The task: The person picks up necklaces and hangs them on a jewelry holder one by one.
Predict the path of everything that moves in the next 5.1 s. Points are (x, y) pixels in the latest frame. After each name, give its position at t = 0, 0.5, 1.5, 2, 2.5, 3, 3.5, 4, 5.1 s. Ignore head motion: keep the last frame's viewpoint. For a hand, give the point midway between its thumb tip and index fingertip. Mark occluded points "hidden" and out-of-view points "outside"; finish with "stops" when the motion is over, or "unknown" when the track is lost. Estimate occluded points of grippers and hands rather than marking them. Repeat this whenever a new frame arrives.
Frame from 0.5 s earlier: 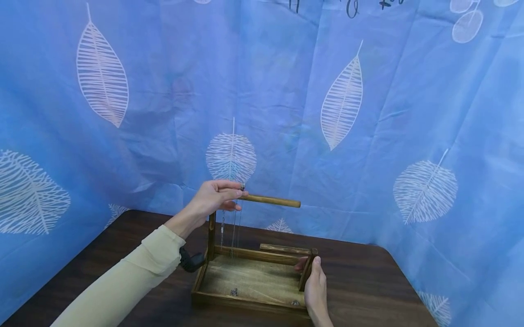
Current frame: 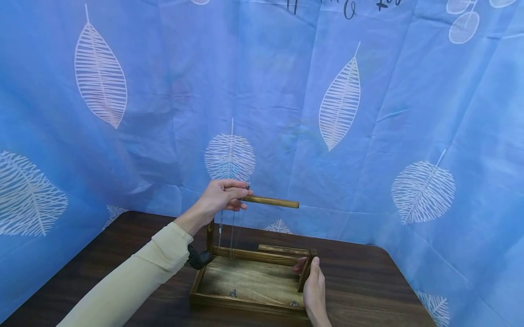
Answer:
thin necklace with ring pendant: (247, 189) (269, 189) (308, 194) (304, 190) (297, 187) (288, 184) (268, 182) (253, 184) (249, 226)
left hand: (255, 188) (276, 190) (318, 195) (316, 192) (307, 189) (298, 189) (277, 185) (261, 186) (255, 237)

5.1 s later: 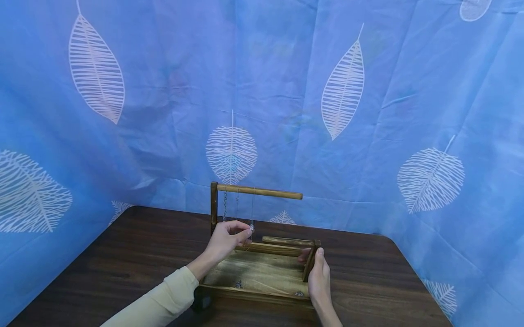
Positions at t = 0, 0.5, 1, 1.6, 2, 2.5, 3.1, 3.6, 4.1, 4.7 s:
left hand: (258, 230) (254, 246) (254, 250) (249, 258) (252, 262) (253, 260) (244, 283) (244, 287) (244, 285) (245, 267)

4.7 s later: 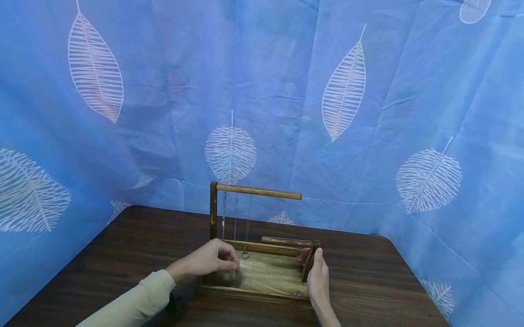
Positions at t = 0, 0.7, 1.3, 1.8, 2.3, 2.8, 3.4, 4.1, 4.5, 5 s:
silver link chain necklace: (237, 277) (238, 258) (236, 237) (235, 234) (236, 228) (244, 229) (258, 226) (280, 226) (286, 226) (296, 226)
left hand: (244, 267) (246, 225) (249, 197) (249, 189) (252, 185) (261, 186) (276, 188) (299, 190) (308, 190) (316, 190)

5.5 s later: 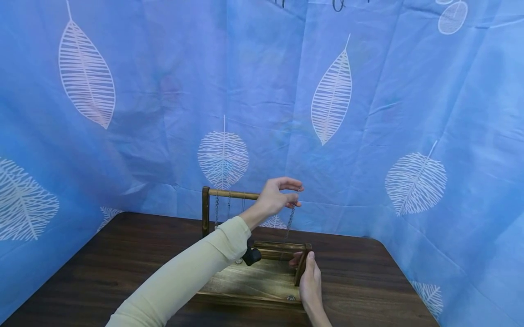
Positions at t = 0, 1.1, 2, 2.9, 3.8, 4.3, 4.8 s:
silver link chain necklace: (290, 225) (283, 226) (283, 225) (275, 227) (254, 227) stops
left hand: (308, 190) (292, 190) (300, 190) (292, 189) (271, 187) (266, 188) (265, 194)

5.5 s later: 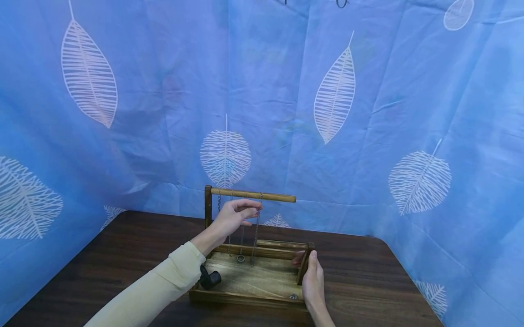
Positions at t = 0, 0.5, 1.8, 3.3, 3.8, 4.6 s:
left hand: (266, 208) (257, 211) (216, 287) (284, 287) (297, 294) (296, 298)

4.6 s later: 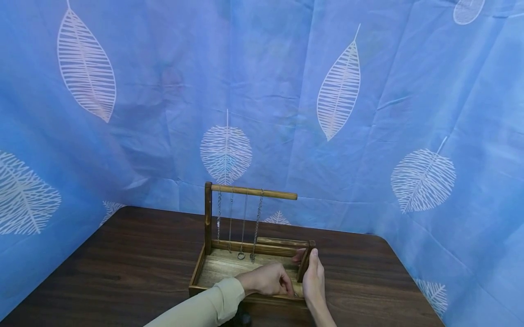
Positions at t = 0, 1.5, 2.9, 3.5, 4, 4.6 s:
fine silver necklace: (292, 295) (291, 294) (289, 292) (291, 285) (294, 272) (300, 260)
left hand: (296, 296) (299, 296) (301, 286) (309, 269) (319, 245) (330, 214)

